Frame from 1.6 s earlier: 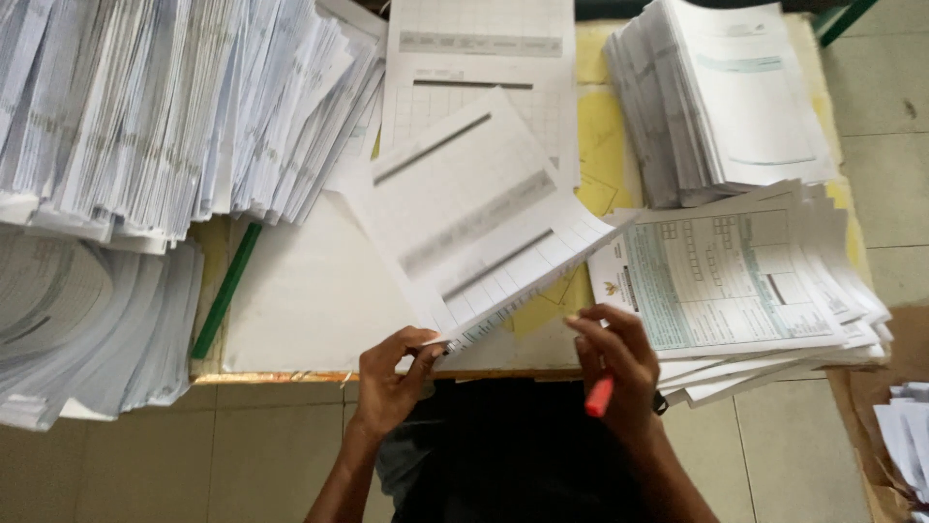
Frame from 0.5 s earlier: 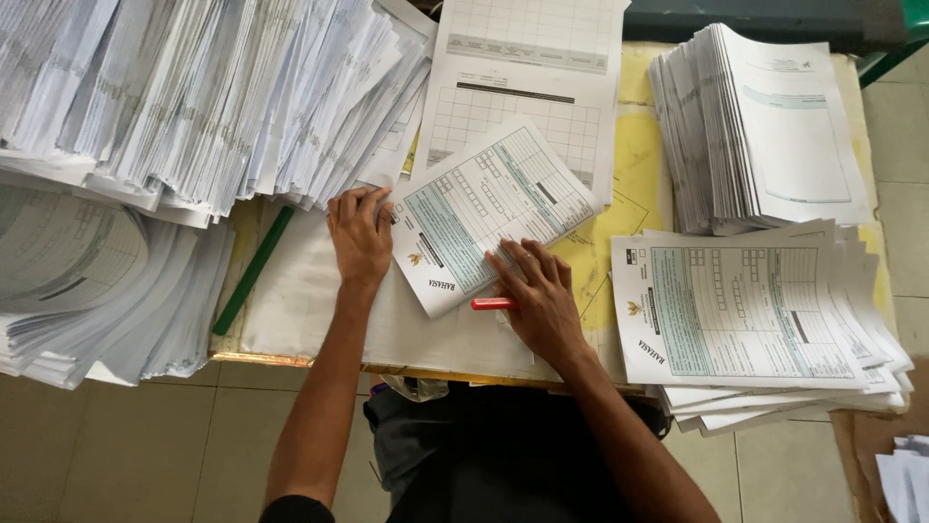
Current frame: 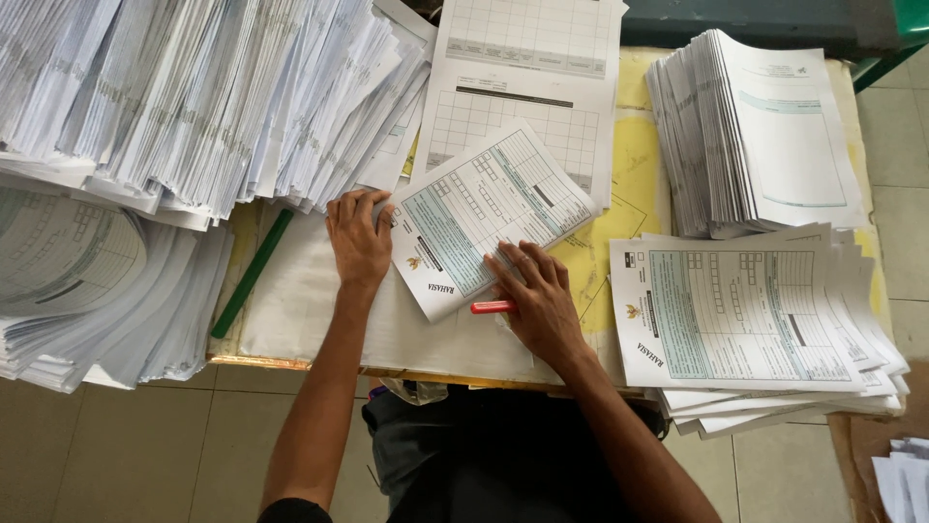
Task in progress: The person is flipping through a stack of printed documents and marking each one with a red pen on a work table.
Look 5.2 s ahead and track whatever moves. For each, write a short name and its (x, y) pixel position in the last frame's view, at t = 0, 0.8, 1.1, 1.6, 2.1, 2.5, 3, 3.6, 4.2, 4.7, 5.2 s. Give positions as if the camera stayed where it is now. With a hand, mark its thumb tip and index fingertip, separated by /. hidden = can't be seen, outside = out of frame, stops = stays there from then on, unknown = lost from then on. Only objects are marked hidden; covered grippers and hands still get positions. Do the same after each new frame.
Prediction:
red pen: (499, 307) (497, 305) (497, 304) (470, 300) (497, 257) (605, 211) (485, 288) (431, 372) (584, 325) (722, 361) (765, 363)
printed form sheet: (486, 218) (488, 219) (487, 220) (489, 216) (485, 211) (489, 221) (487, 230) (484, 235) (548, 266) (718, 286) (756, 307)
left hand: (391, 204)/(386, 198) (394, 199)/(386, 201) (395, 200)/(388, 199) (402, 202)/(395, 198) (402, 204)/(397, 199) (402, 203)/(396, 198) (398, 203)/(394, 201) (391, 222)/(392, 217) (428, 229)/(435, 228) (557, 215)/(566, 208) (494, 194)/(500, 179)
right hand: (493, 290)/(485, 260) (490, 289)/(483, 260) (488, 290)/(483, 261) (467, 324)/(474, 263) (512, 290)/(502, 279) (602, 241)/(607, 211) (509, 320)/(483, 284) (462, 399)/(453, 396) (559, 334)/(562, 321) (689, 361)/(705, 335) (758, 377)/(770, 372)

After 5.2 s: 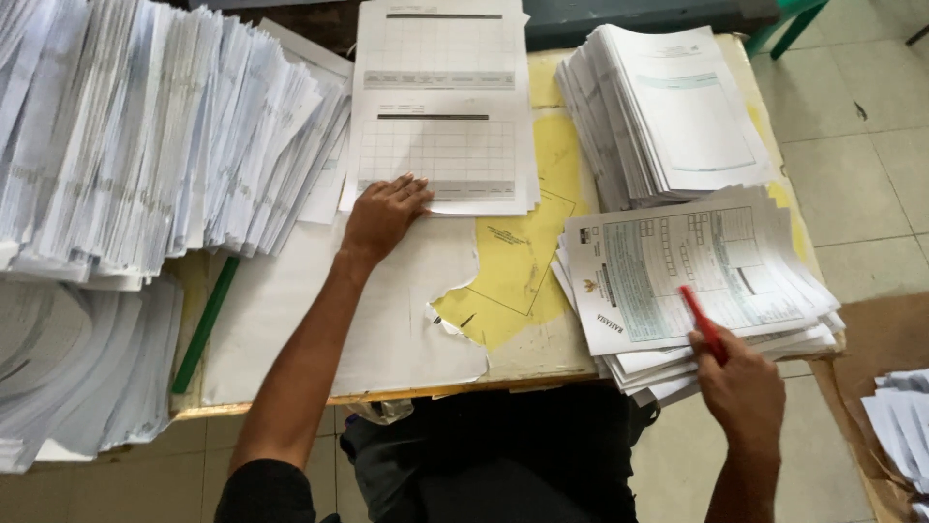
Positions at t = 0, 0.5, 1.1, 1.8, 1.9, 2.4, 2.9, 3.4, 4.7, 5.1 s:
red pen: (703, 323) (689, 317) (545, 306) (551, 302) (560, 281) (568, 256) (548, 243) (562, 236) (548, 229) (567, 239)
printed form sheet: (440, 99) (432, 135) (429, 172) (428, 172) (428, 171) (429, 167) (428, 168) (428, 167) (429, 168) (434, 185)
left hand: (428, 208)/(432, 194) (393, 202)/(395, 203) (416, 291)/(417, 270) (411, 279)/(412, 275) (405, 273)/(405, 270) (385, 263)/(381, 264) (418, 289)/(417, 273) (408, 278)/(409, 276) (444, 297)/(434, 272) (430, 266)/(424, 261)
right hand: (695, 337)/(711, 331) (679, 332)/(687, 319) (546, 321)/(541, 299) (548, 317)/(551, 298) (550, 309)/(542, 285) (546, 273)/(537, 270) (531, 264)/(524, 257) (545, 255)/(534, 252) (531, 243)/(519, 237) (541, 258)/(533, 252)

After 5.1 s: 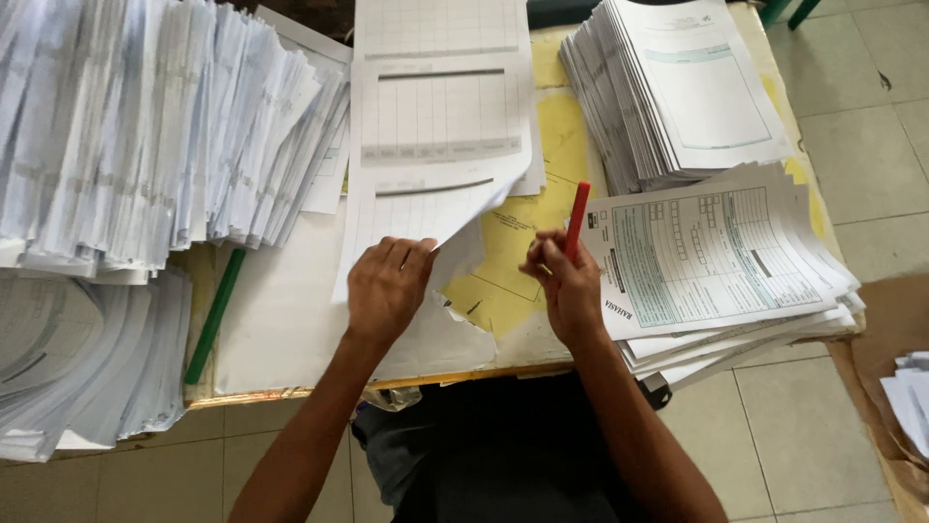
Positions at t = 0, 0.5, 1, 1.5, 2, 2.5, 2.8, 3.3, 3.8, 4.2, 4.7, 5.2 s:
red pen: (576, 222) (487, 368) (460, 312) (454, 286) (451, 280) (453, 283) (452, 282) (465, 263) (443, 305) (422, 318) (535, 226) (544, 229)
printed form sheet: (438, 170) (460, 286) (466, 268) (464, 259) (464, 256) (464, 255) (465, 255) (462, 256) (447, 248) stops
left hand: (436, 253)/(430, 248) (456, 271)/(464, 235) (401, 248)/(387, 224) (401, 225)/(394, 219) (405, 213)/(398, 214) (411, 206)/(403, 210) (416, 203)/(411, 206) (413, 208)/(407, 208) (395, 208)/(388, 210) stops
right hand: (550, 242)/(541, 236) (503, 361)/(483, 347) (469, 322)/(455, 291) (458, 301)/(453, 273) (456, 299)/(450, 271) (457, 299)/(450, 271) (456, 298)/(451, 271) (473, 290)/(466, 258) (464, 321)/(452, 304) (447, 341)/(424, 321) (544, 256)/(536, 232) (548, 260)/(544, 227)

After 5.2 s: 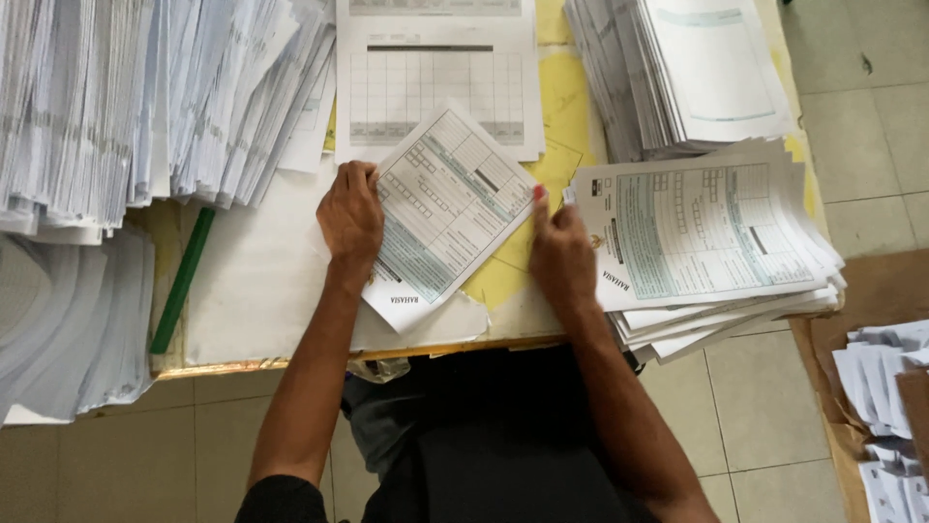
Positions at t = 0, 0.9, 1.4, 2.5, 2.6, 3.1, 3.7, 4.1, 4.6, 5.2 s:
red pen: (540, 199) (472, 286) (656, 299) (673, 290) (654, 286) (517, 251) (564, 196) (576, 212) (523, 314) (449, 271)
printed form sheet: (441, 215) (441, 208) (624, 213) (698, 239) stops
printed form sheet: (438, 32) (438, 32) (438, 32) (432, 26) (433, 58) (440, 116) (457, 134) (458, 142) (454, 235) (440, 209)
left hand: (376, 171)/(371, 172) (361, 172)/(362, 172) (462, 180)/(464, 160) (427, 124)/(421, 121) (426, 127)/(419, 129) (438, 234)/(434, 234) (383, 239)/(358, 193) (375, 244)/(377, 234) (367, 245)/(363, 233) (341, 204)/(329, 187)
right hand: (542, 232)/(540, 197) (482, 301)/(468, 278) (632, 284)/(632, 293) (656, 283)/(650, 267) (632, 287)/(630, 268) (528, 240)/(515, 221) (528, 231)/(548, 222) (542, 238)/(545, 224) (506, 301)/(496, 285) (455, 276)/(435, 241)

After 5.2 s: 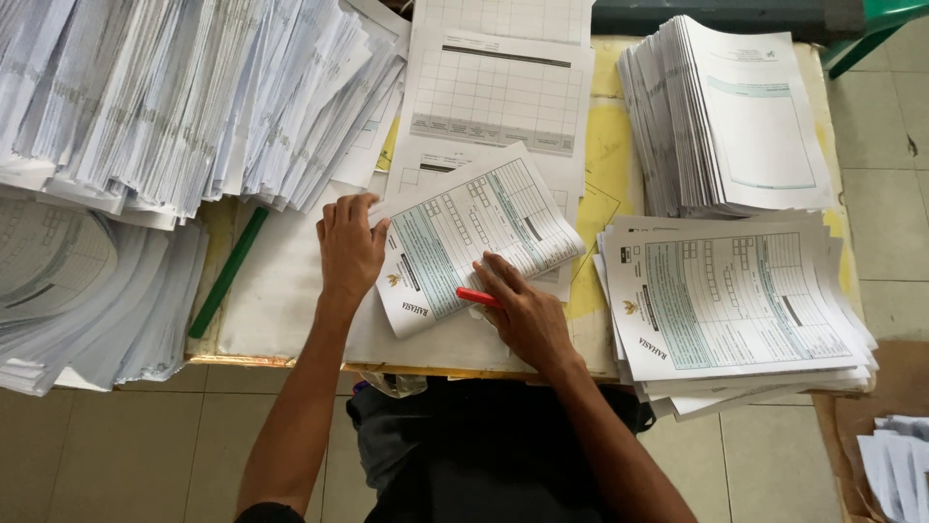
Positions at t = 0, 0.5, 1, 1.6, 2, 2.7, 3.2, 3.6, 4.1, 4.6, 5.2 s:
red pen: (480, 298) (482, 293) (483, 291) (488, 288) (435, 288) (553, 203) (441, 341) (568, 294) (780, 345) (578, 211) (592, 211)
printed form sheet: (476, 237) (474, 235) (474, 235) (470, 235) (458, 220) (455, 210) (457, 202) (529, 220) (758, 287) (736, 292) (736, 292)
left hand: (385, 220)/(376, 204) (409, 201)/(403, 190) (425, 186)/(424, 176) (420, 190)/(423, 184) (397, 186)/(398, 183) (391, 176)/(393, 177) (389, 170)/(391, 167) (427, 185)/(436, 178) (424, 214)/(375, 176) (427, 208)/(392, 184) (408, 208)/(406, 180)
right hand: (485, 303)/(471, 267) (490, 301)/(472, 265) (489, 299)/(475, 261) (483, 297)/(481, 251) (465, 314)/(439, 291) (560, 228)/(551, 203) (472, 346)/(457, 347) (543, 301)/(555, 273) (764, 345)/(792, 322) (573, 231)/(582, 217) (577, 233)/(565, 220)

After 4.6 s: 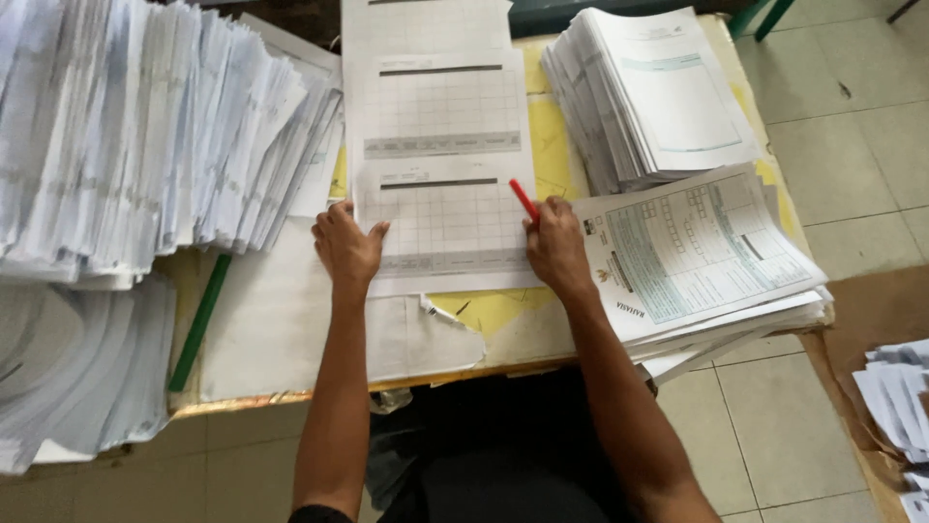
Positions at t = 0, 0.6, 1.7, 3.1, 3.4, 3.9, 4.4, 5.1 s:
red pen: (525, 202) (533, 199) (614, 294) (458, 333) (457, 332) (406, 331) (516, 226) (509, 304)
printed form sheet: (441, 166) (434, 166) (430, 263) (430, 286) (430, 286) (417, 265) (413, 260) (446, 258)
left hand: (385, 225)/(348, 208) (361, 226)/(355, 200) (350, 350)/(348, 343) (378, 236)/(378, 233) (377, 236)/(380, 232) (359, 229)/(357, 228) (354, 227)/(352, 228) (358, 233)/(360, 230)
right hand: (524, 221)/(531, 207) (522, 221)/(511, 211) (585, 310)/(577, 302) (468, 338)/(452, 319) (467, 337)/(449, 320) (435, 348)/(403, 330) (524, 253)/(517, 229) (495, 318)/(497, 287)

